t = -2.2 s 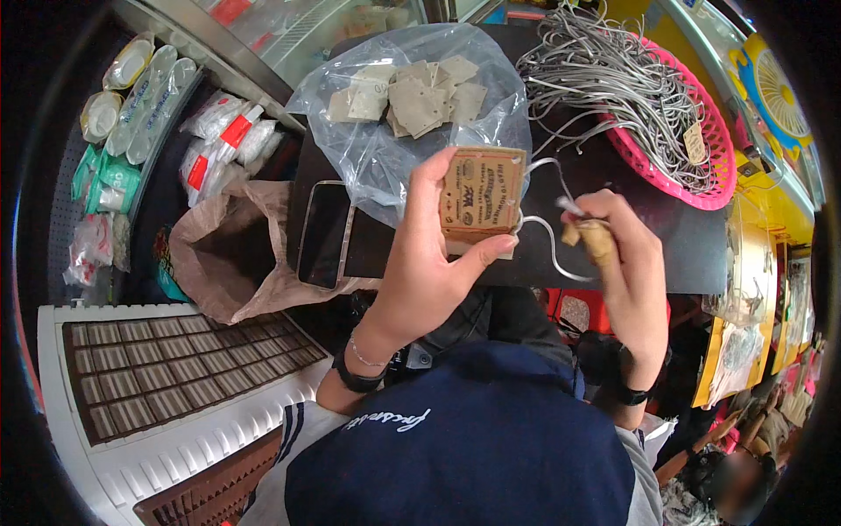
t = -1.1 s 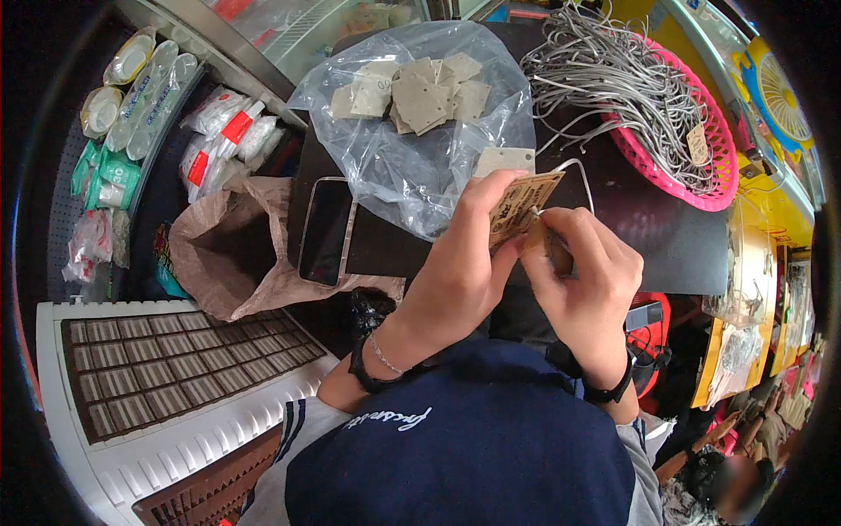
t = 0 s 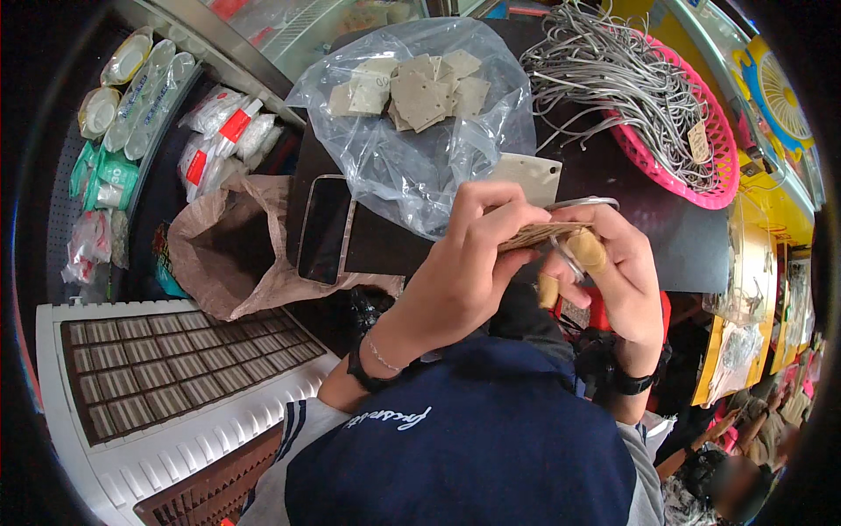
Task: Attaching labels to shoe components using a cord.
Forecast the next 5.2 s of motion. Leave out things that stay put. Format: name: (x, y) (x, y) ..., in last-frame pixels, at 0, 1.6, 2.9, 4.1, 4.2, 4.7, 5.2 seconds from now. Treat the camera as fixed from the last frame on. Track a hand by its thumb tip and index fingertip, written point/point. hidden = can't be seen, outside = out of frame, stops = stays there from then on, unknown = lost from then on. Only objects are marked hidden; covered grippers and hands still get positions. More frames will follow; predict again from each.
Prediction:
brown printed label with beige backing: (539, 234) (502, 258) (511, 259) (488, 248) (492, 240) (485, 237) (480, 226)
grey cord: (586, 203) (543, 219) (586, 211) (558, 230) (560, 229) (548, 241) (588, 244)
left hand: (528, 255)/(532, 209) (512, 306)/(493, 229) (508, 297)/(511, 235) (481, 288)/(508, 248) (486, 284)/(506, 240) (491, 289)/(498, 232) (489, 279)/(490, 218)
right hand: (569, 239)/(545, 222) (578, 229)/(572, 209) (636, 183)/(621, 172) (713, 182)/(689, 165) (647, 201)/(625, 197) (584, 249)/(585, 247) (728, 229)/(718, 189)

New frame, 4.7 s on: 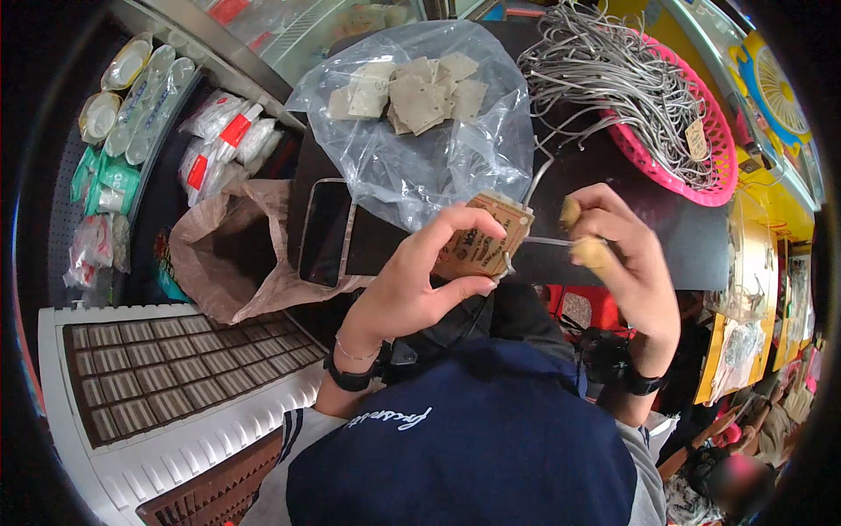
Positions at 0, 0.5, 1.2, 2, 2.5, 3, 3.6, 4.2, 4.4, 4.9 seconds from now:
brown printed label with beige backing: (484, 238) (478, 228) (513, 229) (534, 216) (524, 226) (527, 257) (523, 249) (524, 253) (523, 245) (498, 219)
grey cord: (545, 241) (586, 243) (578, 227) (559, 164) (563, 175) (642, 230) (622, 177) (626, 179) (584, 199) (540, 202)
left hand: (490, 290)/(496, 233) (488, 279)/(488, 220) (515, 274)/(526, 226) (514, 260)/(539, 225) (510, 256)/(523, 242) (511, 290)/(521, 215) (511, 292)/(509, 207) (511, 292)/(534, 227) (508, 288)/(538, 226) (510, 275)/(509, 184)
right hand: (581, 248)/(582, 247) (725, 225)/(714, 186) (573, 236)/(577, 211) (567, 223)/(573, 204) (569, 235)/(557, 231) (734, 176)/(735, 155) (564, 237)/(569, 223) (563, 235)/(569, 223) (569, 222)/(581, 192) (533, 260)/(538, 243)

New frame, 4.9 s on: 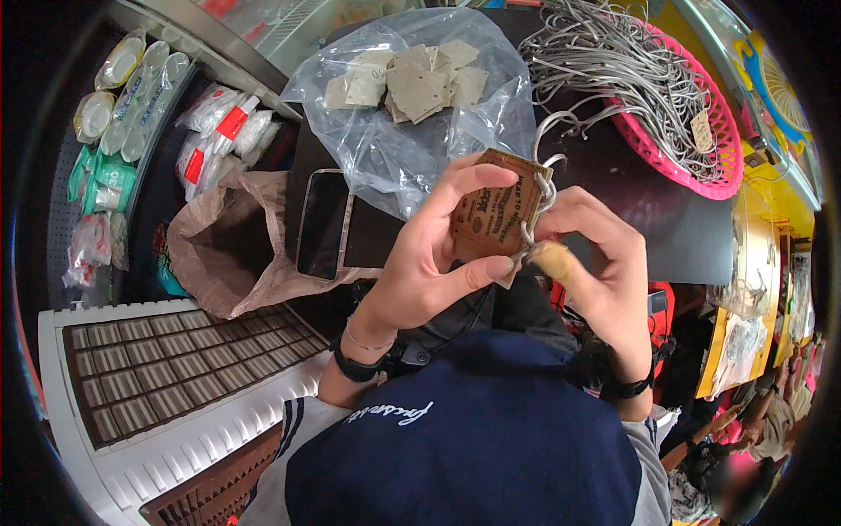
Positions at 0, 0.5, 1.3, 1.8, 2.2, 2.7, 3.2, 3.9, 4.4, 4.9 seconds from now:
brown printed label with beige backing: (499, 210) (499, 212) (487, 201) (487, 202) (499, 216) (504, 221) (516, 265) (502, 257) (500, 246) (501, 228)
grey cord: (543, 192) (540, 196) (528, 194) (530, 184) (541, 189) (549, 201) (563, 260) (567, 197) (556, 210) (550, 186)
left hand: (512, 269)/(511, 173) (511, 265)/(509, 178) (505, 256)/(493, 160) (505, 258)/(493, 164) (513, 271)/(509, 182) (511, 281)/(513, 193) (503, 323)/(535, 251) (500, 307)/(520, 243) (497, 307)/(512, 228) (502, 277)/(512, 218)
right hand: (536, 253)/(541, 235) (538, 231)/(526, 231) (528, 255)/(534, 232) (538, 245)/(539, 215) (553, 235)/(559, 200) (572, 224)/(580, 200) (556, 222)/(550, 223) (574, 177)/(562, 167) (597, 207)/(581, 177) (563, 209)/(563, 196)

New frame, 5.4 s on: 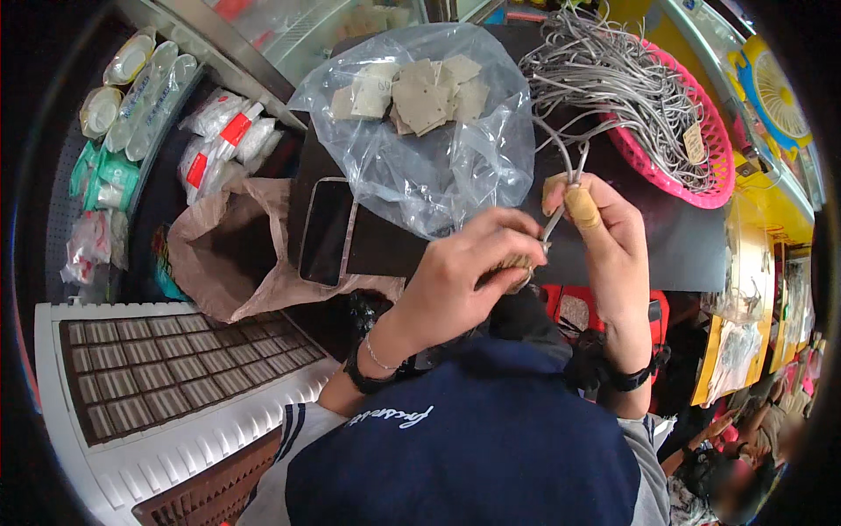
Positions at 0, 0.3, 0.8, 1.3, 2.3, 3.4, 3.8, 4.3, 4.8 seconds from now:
brown printed label with beige backing: (513, 268) (523, 292) (528, 298) (503, 323) (539, 298) (522, 319) (518, 298) (523, 307) (540, 295)
grey cord: (557, 216) (597, 209) (592, 230) (552, 272) (537, 243) (529, 260) (532, 257) (536, 272) (541, 254)
left hand: (521, 271)/(536, 251) (529, 307)/(555, 277) (526, 297)/(558, 274) (503, 272)/(518, 255) (511, 265)/(518, 247) (511, 262)/(508, 204) (521, 270)/(509, 198) (519, 298)/(508, 222) (507, 276)/(503, 212)
right hand: (568, 192)/(549, 201) (636, 150)/(602, 159) (645, 155)/(614, 139) (577, 274)/(585, 252) (567, 244)/(569, 228) (548, 282)/(551, 269) (543, 276)/(549, 262) (539, 282)/(544, 253) (547, 269)/(544, 248)

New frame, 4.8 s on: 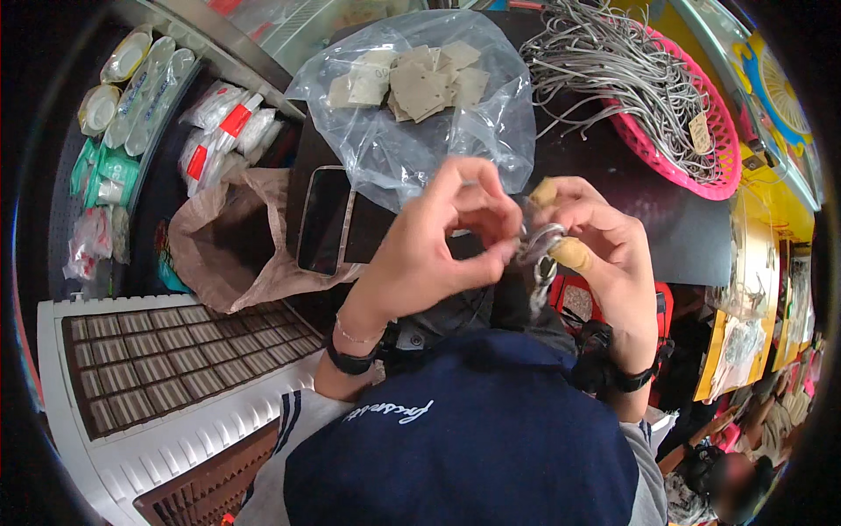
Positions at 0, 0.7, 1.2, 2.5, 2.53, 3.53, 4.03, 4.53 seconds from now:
brown printed label with beige backing: (539, 284) (518, 270) (502, 292) (618, 253) (645, 255) hidden hidden hidden
grey cord: (540, 242) (544, 220) (505, 213) (578, 212) (608, 208) hidden hidden hidden
brown printed label: (700, 133) (700, 133) (700, 133) (700, 133) (700, 133) (700, 133) (697, 125) (719, 120)
left hand: (505, 264)/(500, 198) (522, 214)/(494, 159) (482, 164)/(439, 117) (471, 193)/(448, 148) (469, 203)/(449, 160) (438, 212)/(434, 195) (435, 120)/(402, 70) (428, 117)/(392, 63)
right hand: (546, 257)/(542, 235) (507, 252)/(520, 192) (517, 284)/(506, 172) (623, 256)/(620, 228) (656, 256)/(656, 230) (743, 204)/(744, 193) (694, 143)/(704, 130) (705, 138)/(726, 122)

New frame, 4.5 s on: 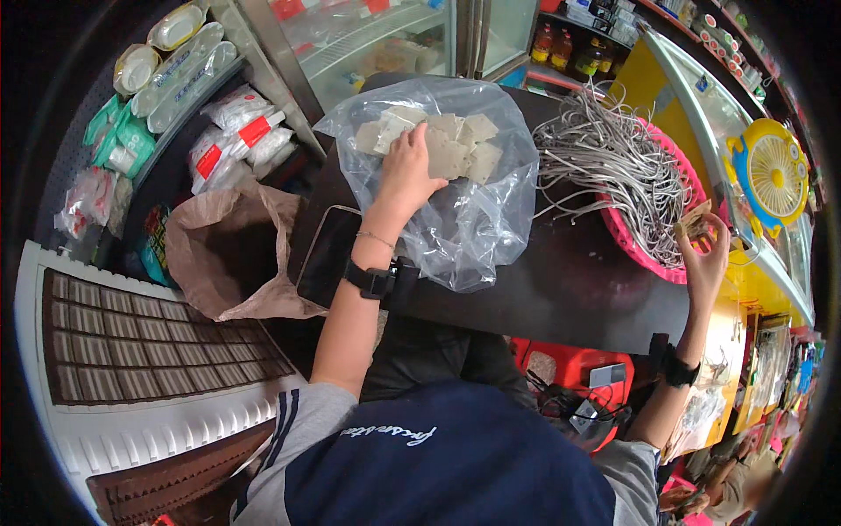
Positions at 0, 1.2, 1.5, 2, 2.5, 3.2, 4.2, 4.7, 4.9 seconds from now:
brown printed label: (695, 217) (576, 273) (566, 279) (556, 286) (551, 286) (551, 289) (545, 271) (476, 236) (449, 226)
beige punched tag: (410, 139) (522, 264) (516, 265) (505, 275) (503, 274) (510, 282) (510, 256) (492, 270) (463, 259)
left hand: (442, 181)/(423, 124) (536, 307)/(534, 218) (540, 319)/(531, 219) (530, 331)/(533, 242) (527, 341)/(527, 235) (533, 345)/(550, 249) (538, 297)/(541, 234) (469, 239)/(449, 183) (440, 230)/(445, 205)
right hand: (681, 229)/(703, 215) (581, 278)/(605, 249) (574, 284)/(600, 257) (562, 301)/(594, 250) (551, 325)/(579, 264) (547, 325)/(577, 268) (534, 308)/(569, 264) (553, 271)/(561, 241) (573, 255)/(574, 222)

